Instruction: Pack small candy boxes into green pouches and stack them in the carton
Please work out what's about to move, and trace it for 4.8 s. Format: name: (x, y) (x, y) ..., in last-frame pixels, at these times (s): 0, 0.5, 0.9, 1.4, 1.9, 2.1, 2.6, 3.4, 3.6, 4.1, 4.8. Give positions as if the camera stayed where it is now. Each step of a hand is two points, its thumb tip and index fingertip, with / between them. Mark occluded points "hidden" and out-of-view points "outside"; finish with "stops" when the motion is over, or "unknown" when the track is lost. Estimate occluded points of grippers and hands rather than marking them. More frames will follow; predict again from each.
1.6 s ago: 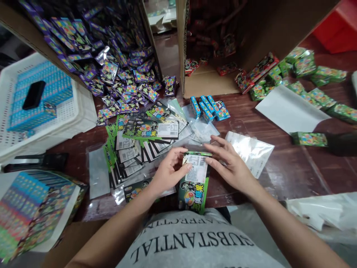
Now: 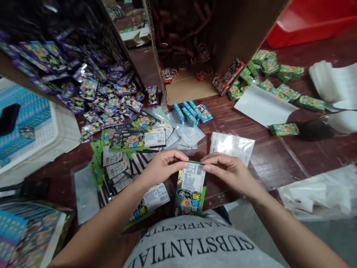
green and black printed pouch: (190, 189) (204, 188) (205, 189) (199, 196) (175, 187) (167, 172) (172, 216) (169, 220) (170, 221) (169, 224) outside
glossy white sticker sheet: (232, 149) (230, 152) (231, 155) stops
left hand: (187, 166)/(186, 163) (214, 160)/(215, 161) (212, 160)/(213, 161) (203, 169)/(204, 167) (163, 166)/(160, 151) (142, 187)/(133, 162) (168, 198)/(162, 176) (163, 187)/(164, 186) (163, 188)/(165, 187) (165, 194)/(166, 191) outside/(103, 231)
right hand: (205, 168)/(201, 166) (230, 134)/(226, 134) (240, 147)/(233, 140) (211, 168)/(210, 145) (211, 178)/(228, 149) (207, 179)/(224, 153) (186, 186)/(203, 164) (177, 186)/(185, 150) (177, 184)/(186, 149) (172, 197)/(175, 195) (71, 232)/(72, 219)

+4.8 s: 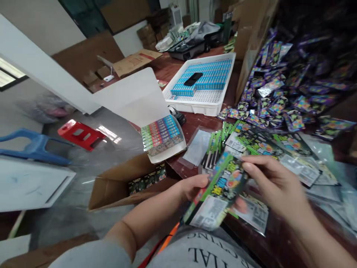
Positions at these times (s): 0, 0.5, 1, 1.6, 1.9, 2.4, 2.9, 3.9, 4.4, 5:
green and black printed pouch: (216, 191) (164, 146) (168, 153) stops
green and black printed pouch: (282, 160) (282, 160) (276, 155) (272, 174) (276, 206) (297, 225) (281, 202) (277, 198) stops
small blue candy box: hidden hidden hidden hidden hidden hidden hidden outside (316, 251) (320, 259)
purple candy packet: hidden hidden hidden hidden hidden hidden hidden hidden (257, 116) outside
left hand: (213, 185)/(232, 182) (171, 147)/(171, 135) (200, 145)/(195, 132) (282, 168)/(280, 163) (288, 196)/(290, 196) (309, 234)/(310, 213) (279, 189)/(268, 169) (244, 122)/(252, 110) (258, 124)/(260, 116) (342, 252)/outside
right hand: (248, 168)/(245, 160) (230, 179)/(237, 158) (257, 172)/(271, 155) (279, 187)/(274, 176) (304, 184)/(302, 169) (331, 219)/(330, 223) (301, 199)/(297, 195) outside outside outside

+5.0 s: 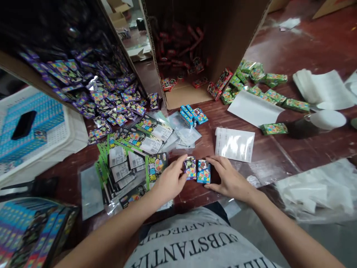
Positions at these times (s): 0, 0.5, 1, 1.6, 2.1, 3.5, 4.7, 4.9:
green and black printed pouch: (157, 175) (157, 175) (157, 175) (157, 175) (157, 175) (145, 198) (154, 191) (157, 192)
small green candy box: (274, 129) (274, 129) (263, 128) (218, 187) stops
small blue candy box: (204, 171) (197, 175) (195, 177) (195, 177) (195, 177) (176, 188) (178, 182) hidden
purple candy packet: (190, 167) (190, 176) (192, 178) hidden hidden hidden hidden hidden
small red candy box: (224, 79) (224, 79) (224, 79) (224, 79) hidden (181, 174) (178, 184) (176, 186)
left hand: (187, 174)/(188, 156) (193, 183)/(199, 160) (193, 186)/(199, 164) (199, 189)/(198, 160) (180, 185)/(187, 154) (146, 215)/(143, 187) (158, 206)/(155, 179) (160, 206)/(159, 179)
right hand: (207, 184)/(204, 159) (213, 184)/(212, 148) (258, 137)/(258, 121) (216, 150)/(205, 137) unknown

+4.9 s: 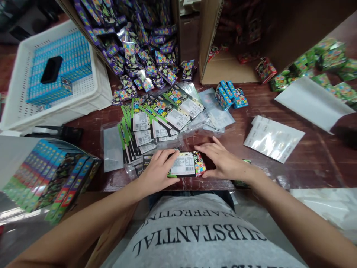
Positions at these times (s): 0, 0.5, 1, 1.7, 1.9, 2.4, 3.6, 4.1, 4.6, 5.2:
green and black printed pouch: (175, 165) (179, 161) (186, 159) (197, 165) (197, 161) (201, 157) (207, 164) (211, 160) (214, 161) (234, 166)
small green candy box: (241, 181) (241, 181) (241, 181) (230, 168) (228, 162) (229, 154) hidden hidden hidden hidden
small red candy box: (200, 163) (204, 161) (212, 159) hidden hidden hidden hidden hidden hidden hidden
left hand: (177, 178)/(181, 153) (181, 173)/(186, 149) (189, 172)/(192, 145) (199, 177)/(206, 150) (199, 174)/(206, 148) (206, 171)/(208, 140) (204, 134)/(204, 133) (213, 133)/(212, 134) (218, 130)/(216, 133) (251, 142)/(252, 145)
right hand: (203, 176)/(195, 147) (208, 174)/(199, 147) (212, 177)/(207, 143) (236, 183)/(227, 157) (237, 174)/(228, 150) (236, 169)/(226, 142) (224, 145)/(225, 136) (228, 137)/(223, 137) (230, 132)/(226, 136) (269, 112)/(262, 107)

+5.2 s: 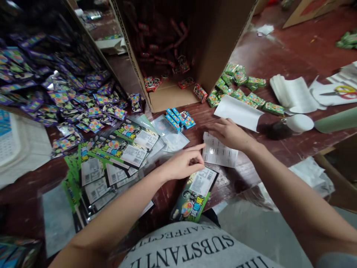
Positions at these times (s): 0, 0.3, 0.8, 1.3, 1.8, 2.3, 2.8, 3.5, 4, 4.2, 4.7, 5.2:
green and black printed pouch: (194, 195) (196, 192) (186, 201) (181, 205) (145, 193) (157, 223) (150, 234) (144, 243) (147, 248) (140, 259) outside outside
left hand: (201, 167)/(202, 170) (206, 163)/(207, 165) (189, 172)/(191, 170) (182, 176)/(183, 176) (132, 186)/(127, 159) (152, 205)/(146, 187) (135, 198)/(134, 190) (136, 209)/(139, 202) (142, 209)/(144, 204) (132, 222)/(136, 211) outside outside
right hand: (210, 132)/(204, 128) (210, 136)/(210, 138) (201, 171)/(190, 156) (190, 175)/(186, 155) (189, 190)/(199, 156) (173, 194)/(172, 163) (161, 197)/(166, 166) (152, 199)/(156, 164) (146, 207)/(149, 198) (136, 223)/(142, 208) outside (69, 242)/(55, 231)

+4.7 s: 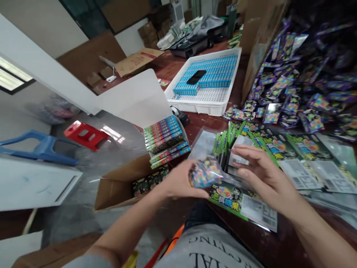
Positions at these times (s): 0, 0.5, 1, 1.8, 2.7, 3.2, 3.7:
green and black printed pouch: (205, 173) (170, 149) (170, 150) (170, 150) (170, 150) (170, 150) hidden
green and black printed pouch: (286, 162) (286, 162) (286, 162) (242, 172) outside outside outside
left hand: (206, 196)/(202, 164) (175, 150)/(170, 136) (233, 150)/(227, 136) (244, 166)/(229, 159) (327, 253)/(328, 228) (327, 208)/(312, 201) (339, 147)/(324, 126)
right hand: (241, 169)/(237, 153) (244, 172)/(243, 158) (254, 176)/(246, 166) (251, 181)/(256, 165) outside/(352, 249) (343, 222)/(329, 215) outside

